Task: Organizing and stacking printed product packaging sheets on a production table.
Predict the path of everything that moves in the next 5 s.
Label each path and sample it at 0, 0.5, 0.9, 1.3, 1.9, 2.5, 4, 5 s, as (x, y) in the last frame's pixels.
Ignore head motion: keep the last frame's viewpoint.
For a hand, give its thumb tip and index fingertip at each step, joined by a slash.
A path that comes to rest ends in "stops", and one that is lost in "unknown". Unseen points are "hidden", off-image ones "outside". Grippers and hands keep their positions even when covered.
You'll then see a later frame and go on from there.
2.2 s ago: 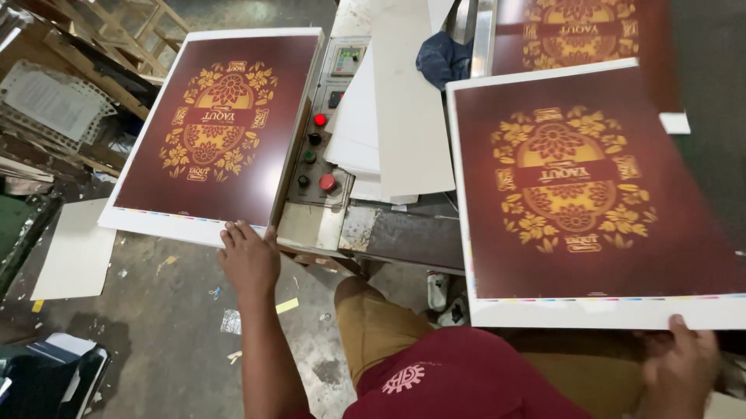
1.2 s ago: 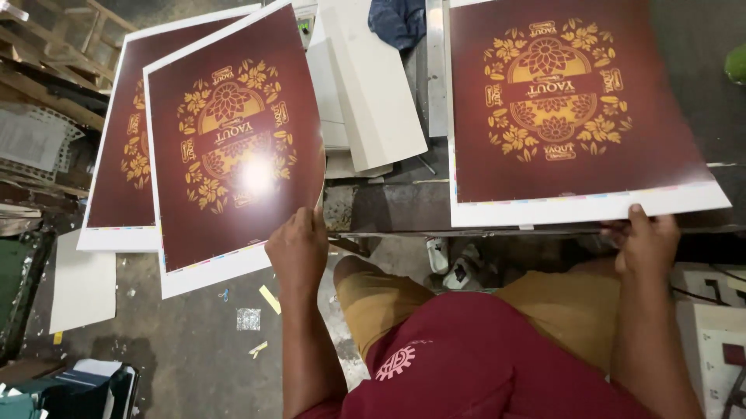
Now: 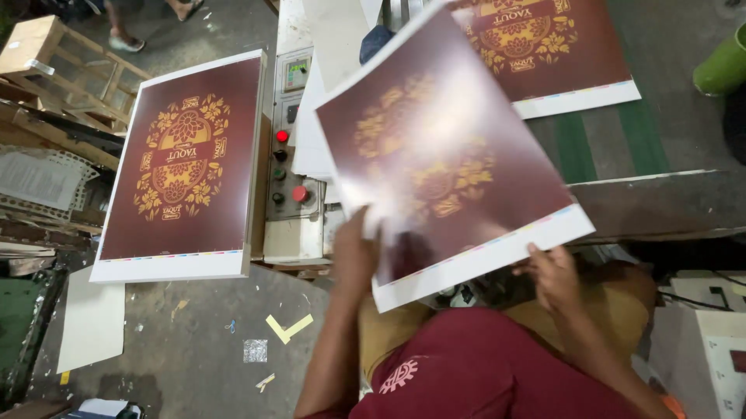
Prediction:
maroon and gold printed sheet: (425, 151) (555, 142) (562, 154) (538, 132) (530, 64) (518, 10) hidden hidden
maroon and gold printed sheet: (184, 154) (184, 154) (175, 152) (192, 144) (208, 157) (248, 158) (541, 107) (516, 1)
maroon and gold printed sheet: hidden hidden hidden hidden (130, 173) (130, 173) (187, 141) (255, 161)
left hand: (387, 231)/(374, 207) (255, 266)/(224, 262) (148, 257)/(155, 269) (243, 261)/(248, 267) (263, 268)/(265, 274) (329, 257)/(325, 266) (226, 264)/(222, 272) (359, 237)/(355, 241)
right hand: (531, 246)/(527, 239) (665, 277)/(663, 273) (674, 292)/(673, 287) (643, 256)/(650, 246) (619, 183)/(632, 173) (536, 129)/(558, 102) (632, 212)/(640, 201) (469, 232)/(464, 215)

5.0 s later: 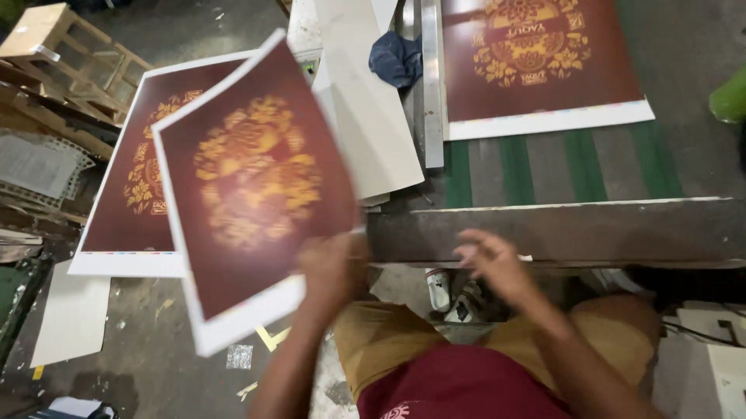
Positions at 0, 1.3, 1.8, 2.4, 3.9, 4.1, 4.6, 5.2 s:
maroon and gold printed sheet: (256, 172) (531, 132) (509, 67) (509, 67) hidden hidden hidden hidden
maroon and gold printed sheet: (146, 169) (190, 147) (188, 152) (360, 180) (544, 127) (546, 78) stops
maroon and gold printed sheet: hidden hidden hidden (162, 160) (195, 147) (199, 154) (365, 163) (523, 163)
left hand: (357, 251)/(353, 255) (224, 259)/(224, 269) (224, 255)/(223, 266) (489, 269)/(475, 260) (213, 252)/(209, 265) (230, 251)/(229, 262) (480, 260)/(467, 256) (234, 263)/(198, 255)
right hand: (469, 253)/(464, 235) (632, 269)/(638, 258) (610, 225)/(634, 212) (471, 286)/(471, 274) (631, 236)/(631, 227) (618, 258)/(628, 244) (459, 291)/(457, 280) (635, 298)/(634, 291)

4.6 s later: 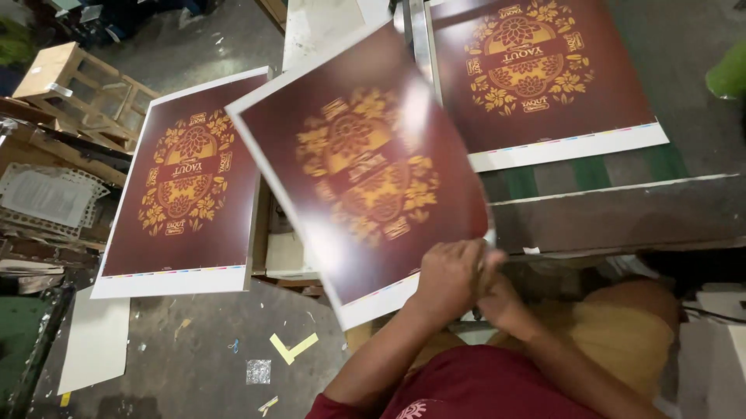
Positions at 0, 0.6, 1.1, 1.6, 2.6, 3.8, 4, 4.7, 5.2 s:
maroon and gold printed sheet: (367, 166) (525, 155) (562, 164) (548, 140) (512, 67) hidden hidden hidden hidden
maroon and gold printed sheet: (186, 170) (186, 170) (186, 173) (212, 168) (354, 176) (571, 160) (555, 146) (536, 66) (536, 66)
maroon and gold printed sheet: hidden hidden hidden hidden (200, 176) (231, 171) (252, 173) (279, 180) (386, 169)
left hand: (489, 254)/(476, 251) (247, 274)/(213, 269) (185, 263)/(179, 276) (256, 269)/(251, 276) (489, 260)/(473, 260) (299, 245)/(295, 256) (321, 247)/(318, 257) (359, 252)/(357, 255) (503, 258)/(488, 236)
right hand: (471, 287)/(469, 277) (652, 282)/(650, 275) (692, 310)/(684, 306) (647, 262)/(649, 252) (457, 303)/(464, 274) (718, 296)/(707, 288) (689, 279)/(692, 268) (614, 240)/(616, 228) (495, 271)/(487, 269)

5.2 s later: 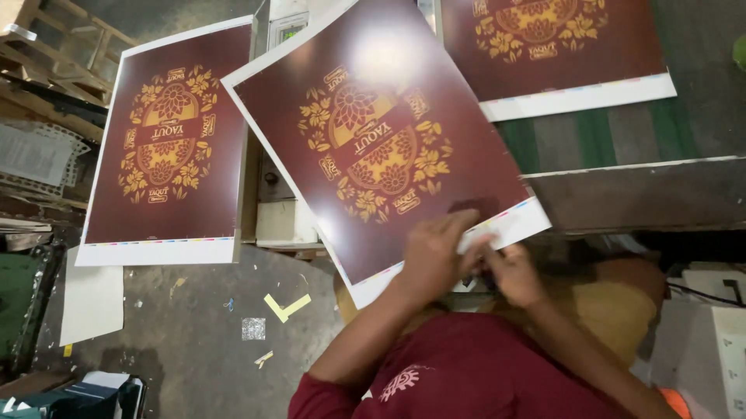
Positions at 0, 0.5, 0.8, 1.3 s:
maroon and gold printed sheet: (371, 140) (502, 130) (558, 135) (559, 127)
left hand: (489, 239)/(475, 215) (244, 238)/(201, 238) (235, 254)/(214, 263) (191, 236)/(183, 252)
right hand: (483, 246)/(476, 244) (634, 258)/(633, 256) (681, 280)/(682, 265) (657, 266)/(665, 252)

